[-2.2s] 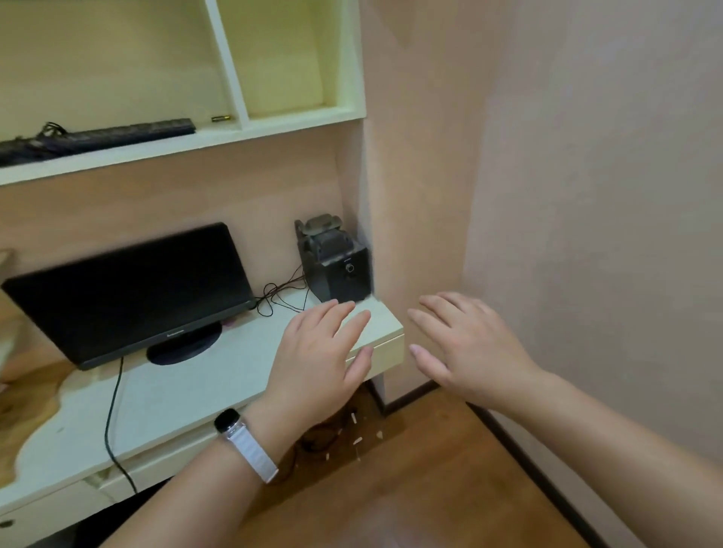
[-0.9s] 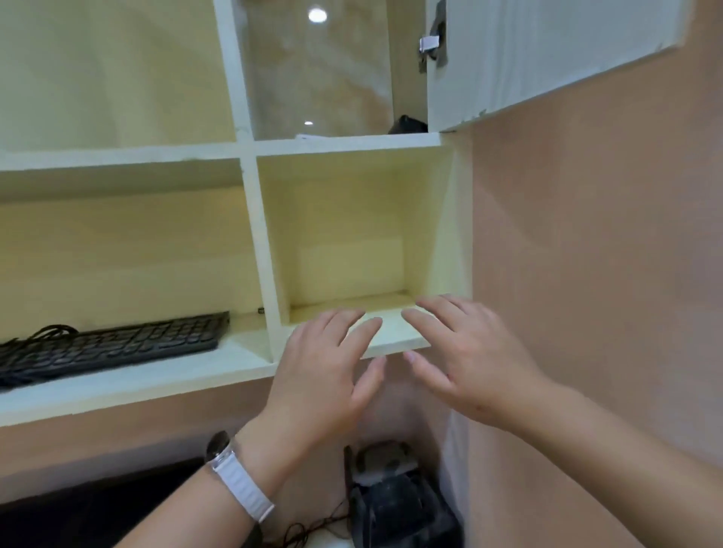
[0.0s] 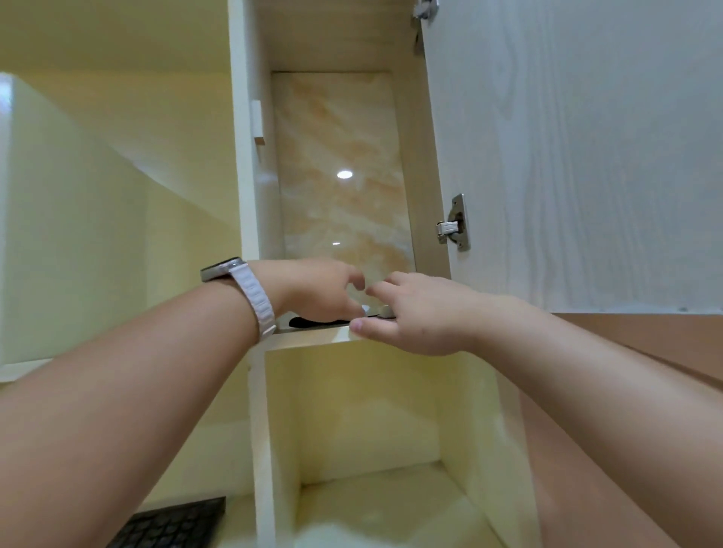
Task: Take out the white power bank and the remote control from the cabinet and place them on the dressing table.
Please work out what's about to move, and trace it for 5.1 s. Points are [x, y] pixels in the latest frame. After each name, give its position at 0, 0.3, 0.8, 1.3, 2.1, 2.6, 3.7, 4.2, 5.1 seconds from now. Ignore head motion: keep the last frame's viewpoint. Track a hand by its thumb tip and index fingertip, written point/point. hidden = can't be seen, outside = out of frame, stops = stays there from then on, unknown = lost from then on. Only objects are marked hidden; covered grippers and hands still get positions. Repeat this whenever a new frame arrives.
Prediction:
white power bank: hidden hidden hidden [352, 319] [345, 421] [374, 543] outside hidden hidden
white remote with exposed batteries: hidden [383, 313] [392, 317] [417, 312] [455, 377] [481, 494] outside hidden hidden
left hand: [367, 309]/[363, 283] [376, 312]/[357, 301] [369, 310]/[357, 306] [365, 316]/[333, 317] [345, 437]/[334, 425] [366, 534]/[358, 527] outside unknown
right hand: [352, 324]/[368, 290] [348, 322]/[388, 332] [373, 327]/[385, 312] [442, 321]/[433, 317] [467, 414]/[468, 406] [484, 528]/[482, 525] outside unknown

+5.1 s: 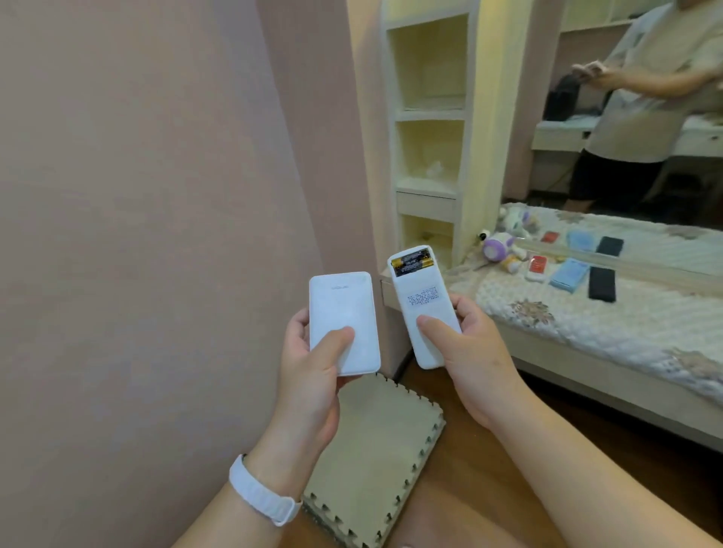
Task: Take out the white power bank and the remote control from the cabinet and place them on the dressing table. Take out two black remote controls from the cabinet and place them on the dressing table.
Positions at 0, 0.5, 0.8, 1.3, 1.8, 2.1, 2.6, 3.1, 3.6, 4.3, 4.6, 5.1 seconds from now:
white power bank: [345, 323] [466, 271] [530, 271] [614, 265] [653, 264] [648, 273] [639, 298] [640, 305] [644, 289] [646, 290] [646, 290] hidden
white remote with exposed batteries: [425, 306] [527, 258] [599, 255] [710, 256] outside outside [699, 284] [682, 291] [689, 289] [692, 290] [692, 290] hidden
left hand: [349, 333]/[329, 305] [467, 264]/[454, 247] [531, 258]/[518, 242] [625, 252]/[615, 237] [675, 249]/[662, 237] [666, 258]/[657, 247] [649, 280]/[638, 272] [649, 289]/[640, 281] [656, 273]/[641, 267] [621, 270]/[602, 264] [603, 292]/[579, 285] [534, 430]/[500, 418]
right hand: [421, 318]/[420, 303] [522, 267]/[527, 256] [595, 264]/[601, 256] [701, 265]/[705, 258] outside outside [697, 291]/[698, 288] [683, 299]/[683, 295] [701, 289]/[700, 291] [655, 257]/[631, 258] [634, 275]/[606, 272] [570, 398]/[531, 381]

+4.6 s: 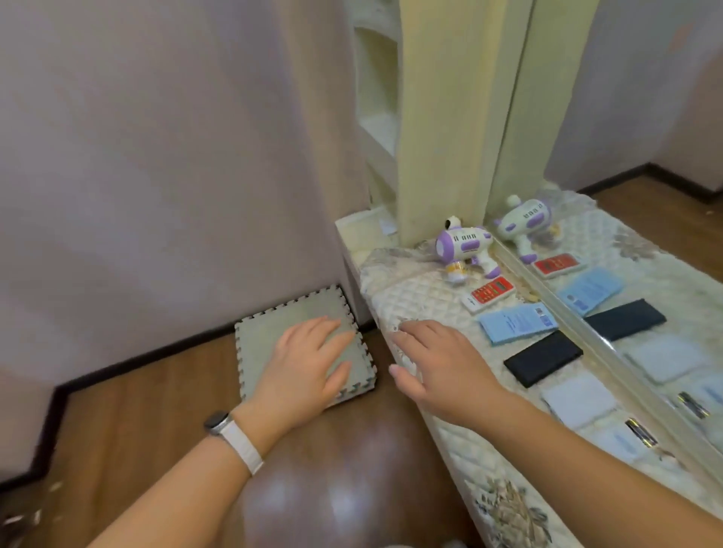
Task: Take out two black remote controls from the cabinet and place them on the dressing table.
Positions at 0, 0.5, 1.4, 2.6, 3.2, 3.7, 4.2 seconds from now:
left hand: [344, 363]/[344, 338] [78, 434]/[88, 406] outside outside outside outside unknown
right hand: [394, 367]/[395, 343] [116, 433]/[133, 397] outside outside outside outside outside

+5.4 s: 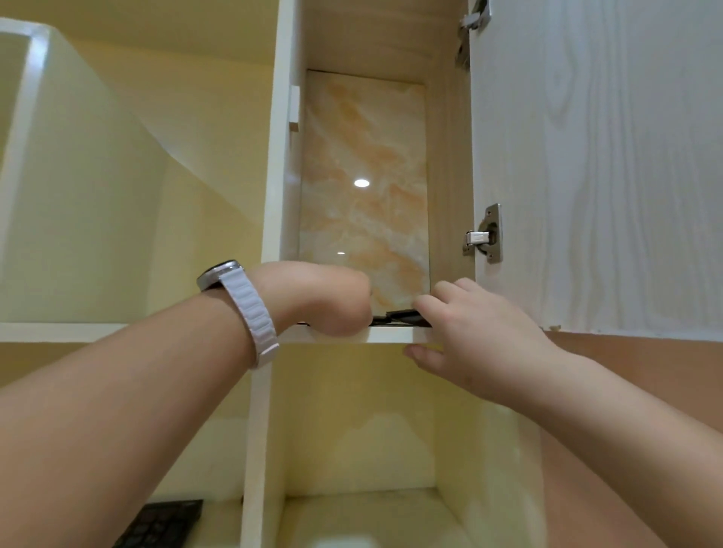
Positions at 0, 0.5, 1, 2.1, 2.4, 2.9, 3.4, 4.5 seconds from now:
slim black remote with colored buttons: [376, 321] [361, 322] [330, 344] outside outside hidden hidden hidden
thick glossy black remote: [411, 318] [442, 313] [460, 365] outside outside hidden hidden hidden
left hand: [351, 307]/[344, 323] [347, 307]/[343, 314] [304, 380]/[309, 354] outside outside unknown
right hand: [397, 342]/[419, 315] [481, 342]/[488, 346] [473, 415]/[468, 396] outside outside unknown

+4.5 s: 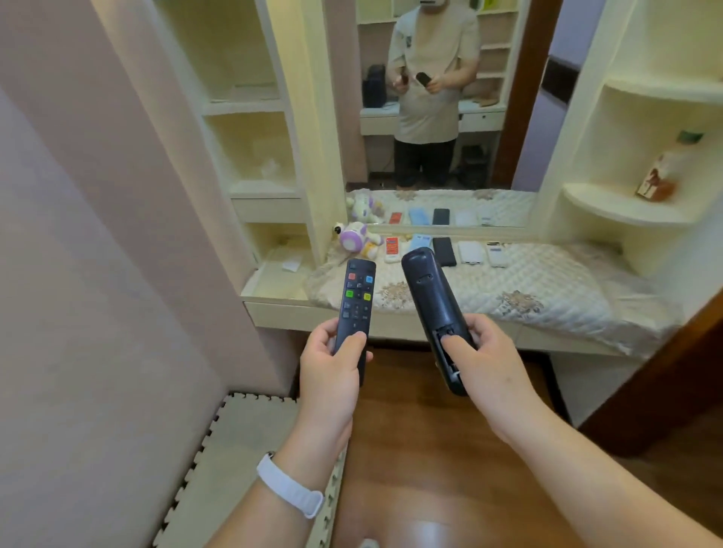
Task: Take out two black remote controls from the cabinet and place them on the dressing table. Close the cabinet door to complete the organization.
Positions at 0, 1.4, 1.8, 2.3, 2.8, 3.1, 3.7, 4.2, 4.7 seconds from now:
slim black remote with colored buttons: [354, 321] [493, 256] [495, 265] [519, 273] [518, 272] [514, 268] [513, 258] [513, 258] hidden
thick glossy black remote: [439, 321] [590, 226] [564, 231] [547, 232] [540, 244] [542, 244] [542, 244] [542, 244] hidden
left hand: [359, 329]/[352, 315] [521, 231]/[520, 229] [513, 239]/[511, 240] [524, 249]/[525, 247] [525, 255]/[530, 245] [532, 248]/[528, 246] [518, 243]/[505, 238] [460, 269]/[442, 262] [384, 386]/[356, 380]
right hand: [443, 333]/[439, 323] [590, 236]/[587, 233] [563, 241]/[561, 239] [549, 246]/[547, 240] [543, 256]/[542, 256] [552, 254]/[551, 255] [524, 232]/[514, 234] [473, 253]/[457, 250] [391, 348]/[364, 341]

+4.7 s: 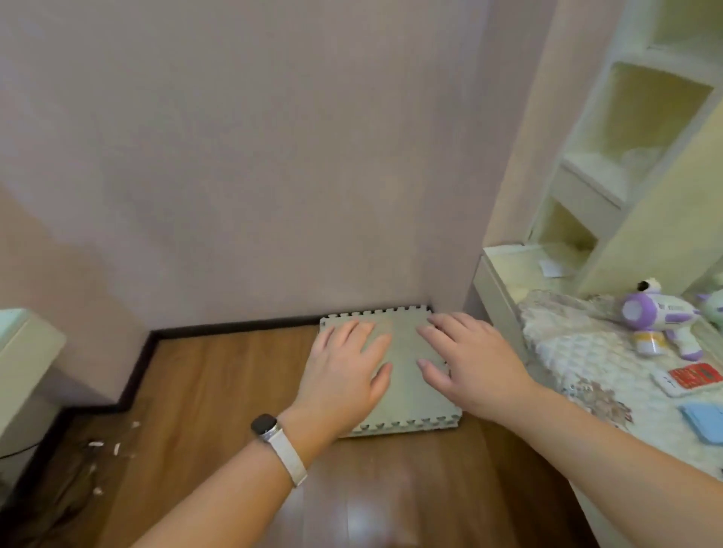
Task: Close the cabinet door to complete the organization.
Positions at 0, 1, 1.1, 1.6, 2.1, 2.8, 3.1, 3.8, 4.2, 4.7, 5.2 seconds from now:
left hand: [384, 366]/[381, 339] [176, 248]/[162, 238] [155, 248]/[140, 238] [23, 261]/[6, 255] outside outside outside outside outside outside outside
right hand: [422, 360]/[426, 335] [202, 232]/[196, 222] [185, 227]/[179, 218] [68, 234]/[63, 224] outside outside outside outside outside outside outside

